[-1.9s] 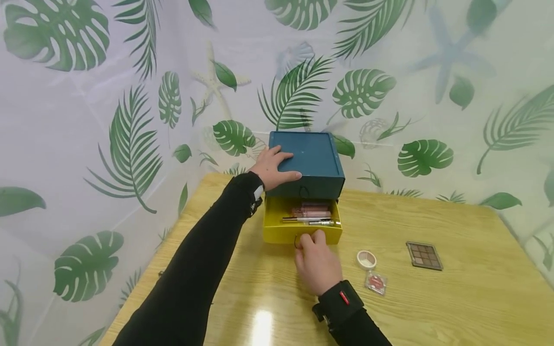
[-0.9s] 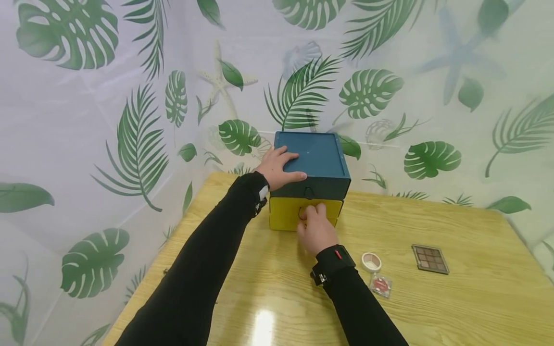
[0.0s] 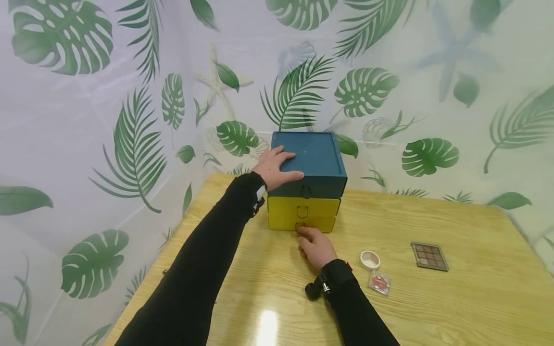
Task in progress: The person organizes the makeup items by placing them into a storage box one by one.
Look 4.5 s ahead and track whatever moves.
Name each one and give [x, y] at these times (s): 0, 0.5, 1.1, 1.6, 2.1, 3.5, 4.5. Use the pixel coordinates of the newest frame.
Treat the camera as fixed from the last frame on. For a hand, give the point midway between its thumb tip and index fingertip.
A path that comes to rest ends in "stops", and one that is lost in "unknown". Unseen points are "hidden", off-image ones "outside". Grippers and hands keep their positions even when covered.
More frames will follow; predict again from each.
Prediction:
yellow drawer with ring pull: [301, 224] [299, 230] [300, 246] [304, 254] stops
round white makeup compact: [370, 259] [370, 259] [370, 259] [370, 259] [370, 259] [350, 238] [280, 252]
right hand: [305, 228] [304, 237] [307, 261] [310, 272] [345, 261] [347, 230] [286, 247]

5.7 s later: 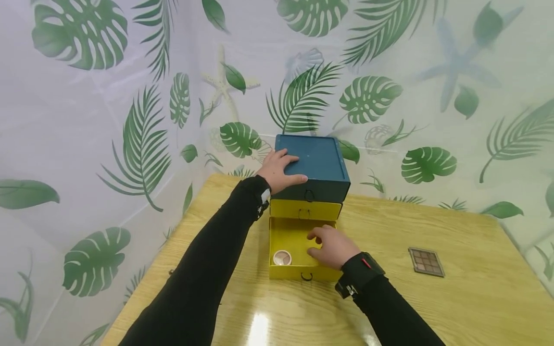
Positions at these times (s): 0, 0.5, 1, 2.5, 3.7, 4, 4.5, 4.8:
dark eyeshadow palette: [426, 262] [426, 262] hidden [332, 242] [314, 246] [316, 248] [314, 242] [314, 242]
right hand: [315, 239] [366, 235] unknown

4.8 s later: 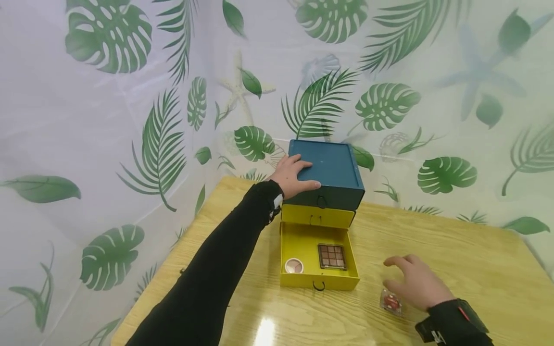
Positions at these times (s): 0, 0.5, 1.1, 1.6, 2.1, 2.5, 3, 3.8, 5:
yellow drawer with ring pull: [318, 263] [318, 263] [318, 263] [318, 263] [318, 263] [318, 263] [317, 263] [312, 253] [314, 233]
clear square blush case: [391, 302] [384, 295] [343, 258] [315, 261] [312, 264] [310, 266] [309, 258] [309, 258] hidden
right hand: [379, 263] [377, 286] [340, 250] [317, 253] [319, 252] [322, 249] [323, 280] [314, 276] [316, 245]

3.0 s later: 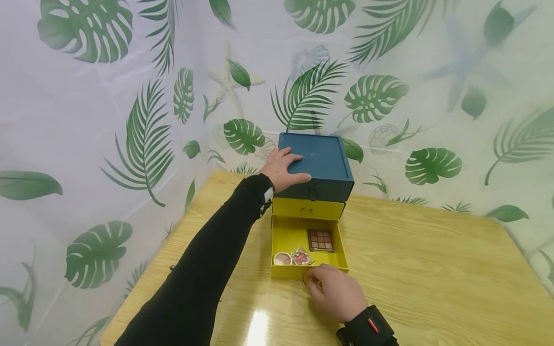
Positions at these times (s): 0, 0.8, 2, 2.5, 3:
yellow drawer with ring pull: [308, 255] [303, 245] [305, 226] stops
right hand: [313, 272] [305, 268] [307, 237] [304, 232] [305, 229]

